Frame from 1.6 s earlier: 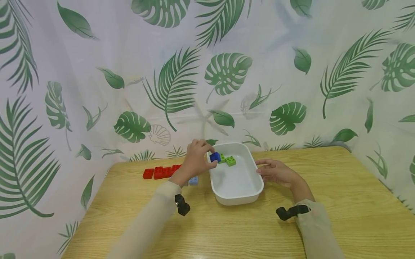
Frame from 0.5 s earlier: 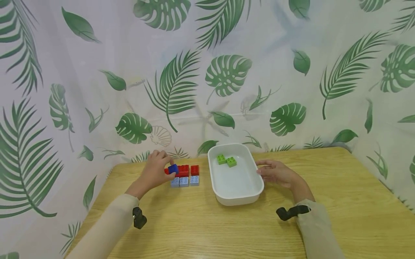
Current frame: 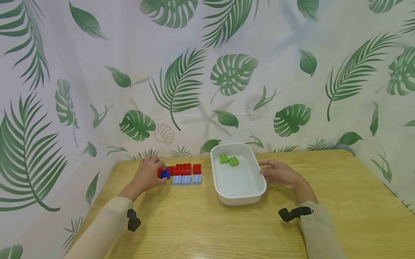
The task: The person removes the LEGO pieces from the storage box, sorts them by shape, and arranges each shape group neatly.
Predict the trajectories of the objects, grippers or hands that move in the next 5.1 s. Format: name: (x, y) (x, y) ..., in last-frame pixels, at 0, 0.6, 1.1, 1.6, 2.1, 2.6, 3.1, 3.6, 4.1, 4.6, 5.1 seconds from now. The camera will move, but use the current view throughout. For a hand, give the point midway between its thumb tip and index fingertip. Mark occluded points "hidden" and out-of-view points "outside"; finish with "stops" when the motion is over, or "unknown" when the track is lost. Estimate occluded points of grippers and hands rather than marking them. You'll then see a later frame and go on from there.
left hand: (176, 172) (177, 176) (178, 177) (190, 168) (219, 159) (236, 157) (238, 159) (238, 160) (238, 160) (237, 161) (238, 156)

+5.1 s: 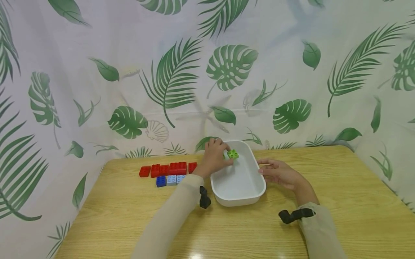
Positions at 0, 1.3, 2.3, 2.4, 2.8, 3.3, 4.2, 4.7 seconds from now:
lime green square LEGO brick: (233, 155) (193, 155) (148, 174) (148, 176) (149, 181) (152, 182) stops
left hand: (236, 154) (199, 154) (158, 171) (158, 173) (159, 177) (163, 178) (164, 175) (171, 171)

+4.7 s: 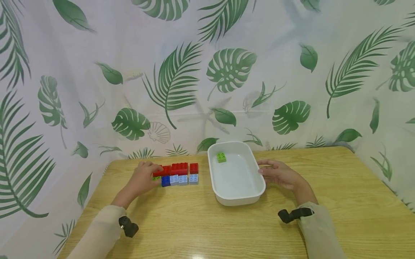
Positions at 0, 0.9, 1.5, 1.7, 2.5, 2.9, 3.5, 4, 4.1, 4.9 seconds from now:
left hand: (172, 172) (190, 157) (220, 152) (225, 152) (228, 156) (228, 157) (230, 158) stops

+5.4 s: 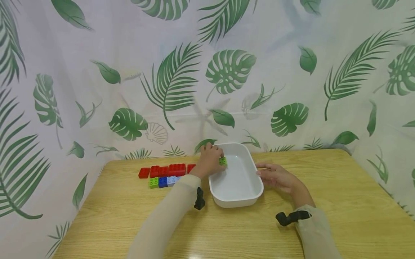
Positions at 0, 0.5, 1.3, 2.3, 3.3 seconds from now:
lime green square LEGO brick: (222, 161) (222, 153) (198, 146) (144, 170) (143, 182)
left hand: (229, 159) (229, 151) (206, 146) (158, 167) (155, 178)

